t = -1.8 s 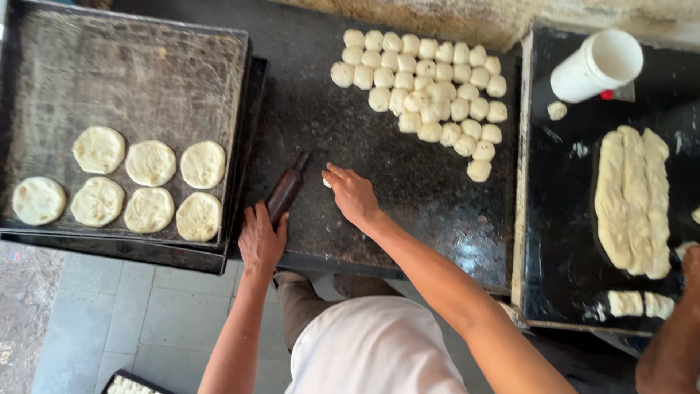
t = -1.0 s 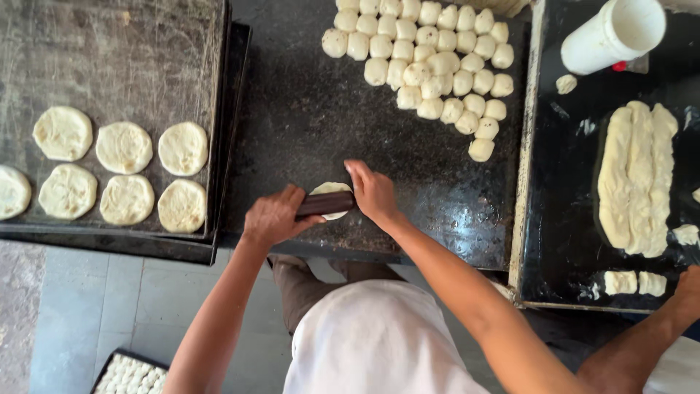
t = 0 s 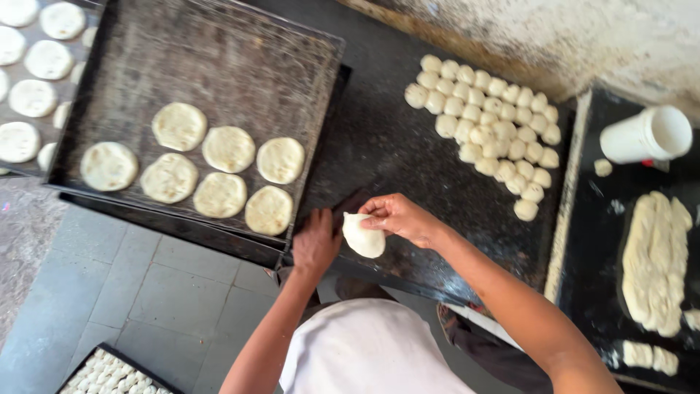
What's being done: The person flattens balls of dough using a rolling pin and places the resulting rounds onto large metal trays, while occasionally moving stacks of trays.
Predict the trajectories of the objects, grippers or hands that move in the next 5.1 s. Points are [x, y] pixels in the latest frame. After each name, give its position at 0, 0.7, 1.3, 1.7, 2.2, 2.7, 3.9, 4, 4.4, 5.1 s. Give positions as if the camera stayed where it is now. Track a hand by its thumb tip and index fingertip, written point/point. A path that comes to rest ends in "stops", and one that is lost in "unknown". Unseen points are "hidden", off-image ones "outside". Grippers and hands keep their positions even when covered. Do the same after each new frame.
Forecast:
dark wooden rolling pin: [346, 208] hidden hidden [353, 211] [356, 216] [353, 214] [398, 205] [407, 230] [346, 209] [343, 209]
piece of dough: [364, 234] [132, 114] stops
piece of dough: [525, 209] [525, 209] [525, 209] [525, 209] [443, 226] [416, 229] [394, 223] [401, 227] [382, 233] [291, 110]
left hand: [342, 229]/[329, 215] [355, 242]/[356, 226] [348, 248]/[353, 229] [345, 230]/[329, 211] [355, 233]/[334, 219] [353, 232]/[331, 218] [400, 212]/[373, 203] [401, 230]/[378, 211] [346, 223]/[322, 212] [342, 229]/[328, 209]
right hand: [362, 224]/[358, 221] [131, 99]/[124, 85] [174, 82]/[184, 97] [480, 201]/[493, 193] [453, 245]/[459, 220] [421, 234]/[420, 211] [420, 189]/[418, 184] [428, 199]/[425, 191] [384, 219]/[386, 211] [308, 135]/[299, 124]

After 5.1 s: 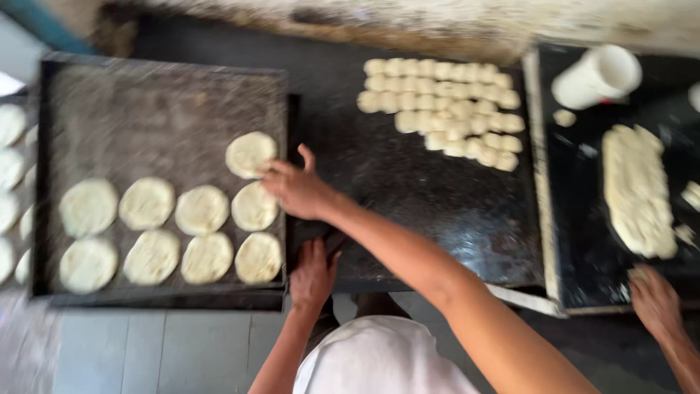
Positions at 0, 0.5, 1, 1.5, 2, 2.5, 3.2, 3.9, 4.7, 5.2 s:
dark wooden rolling pin: [334, 240] [343, 241] [351, 237] [360, 233] [391, 218] [343, 230] [341, 236] [352, 230] [348, 226] [380, 220]
piece of dough: [435, 141] [419, 161] [393, 192] [396, 242] [386, 237] [384, 253] [209, 164] stops
piece of dough: [455, 148] [455, 148] [455, 148] [455, 148] [455, 148] [455, 148] [455, 148] [397, 225] [369, 227] [388, 234]
left hand: [339, 258]/[319, 244] [343, 261]/[323, 248] [351, 254]/[327, 247] [365, 245]/[338, 239] [392, 235]/[367, 215] [344, 241]/[320, 237] [348, 245]/[329, 240] [355, 247]/[329, 238] [354, 241]/[326, 240] [379, 243]/[354, 233]
right hand: [277, 184]/[265, 175] [439, 178]/[436, 164] [401, 213]/[394, 199] [392, 278]/[393, 238] [407, 199]/[408, 201] [380, 246]/[376, 237] [298, 184]/[299, 183] [407, 240]/[408, 210] [379, 225]/[368, 213] [401, 212]/[395, 203]

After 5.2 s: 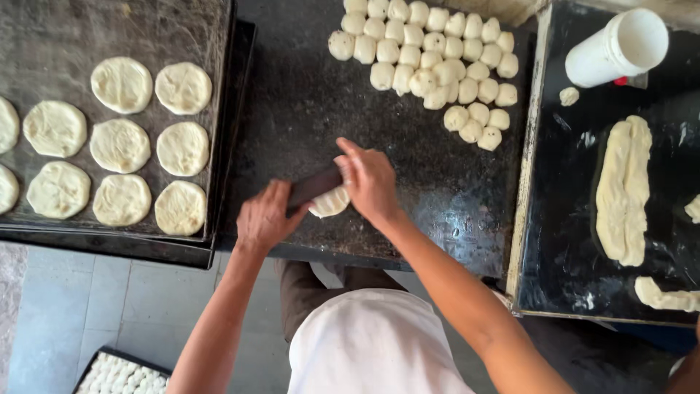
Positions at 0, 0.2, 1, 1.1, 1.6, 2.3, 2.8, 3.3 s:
dark wooden rolling pin: [315, 184] [329, 187] [275, 193] [276, 192] [283, 191] [293, 188] [294, 182] [309, 176]
piece of dough: [330, 200] [328, 196] [187, 168] [75, 104] [83, 80] stops
piece of dough: [423, 83] [423, 83] [423, 83] [423, 83] [406, 108] [382, 143] [335, 174] [329, 201]
left hand: [312, 209]/[288, 193] [318, 198]/[291, 184] [279, 207]/[262, 194] [281, 209]/[260, 190] [283, 214]/[272, 194] [290, 205]/[266, 190] [291, 202]/[265, 188] [311, 191]/[286, 179]
right hand: [336, 179]/[333, 167] [347, 150]/[344, 144] [180, 157]/[177, 151] [100, 113]/[88, 99] [133, 114]/[118, 101] [396, 150]/[384, 142] [343, 178]/[331, 167] [329, 199]/[339, 175]

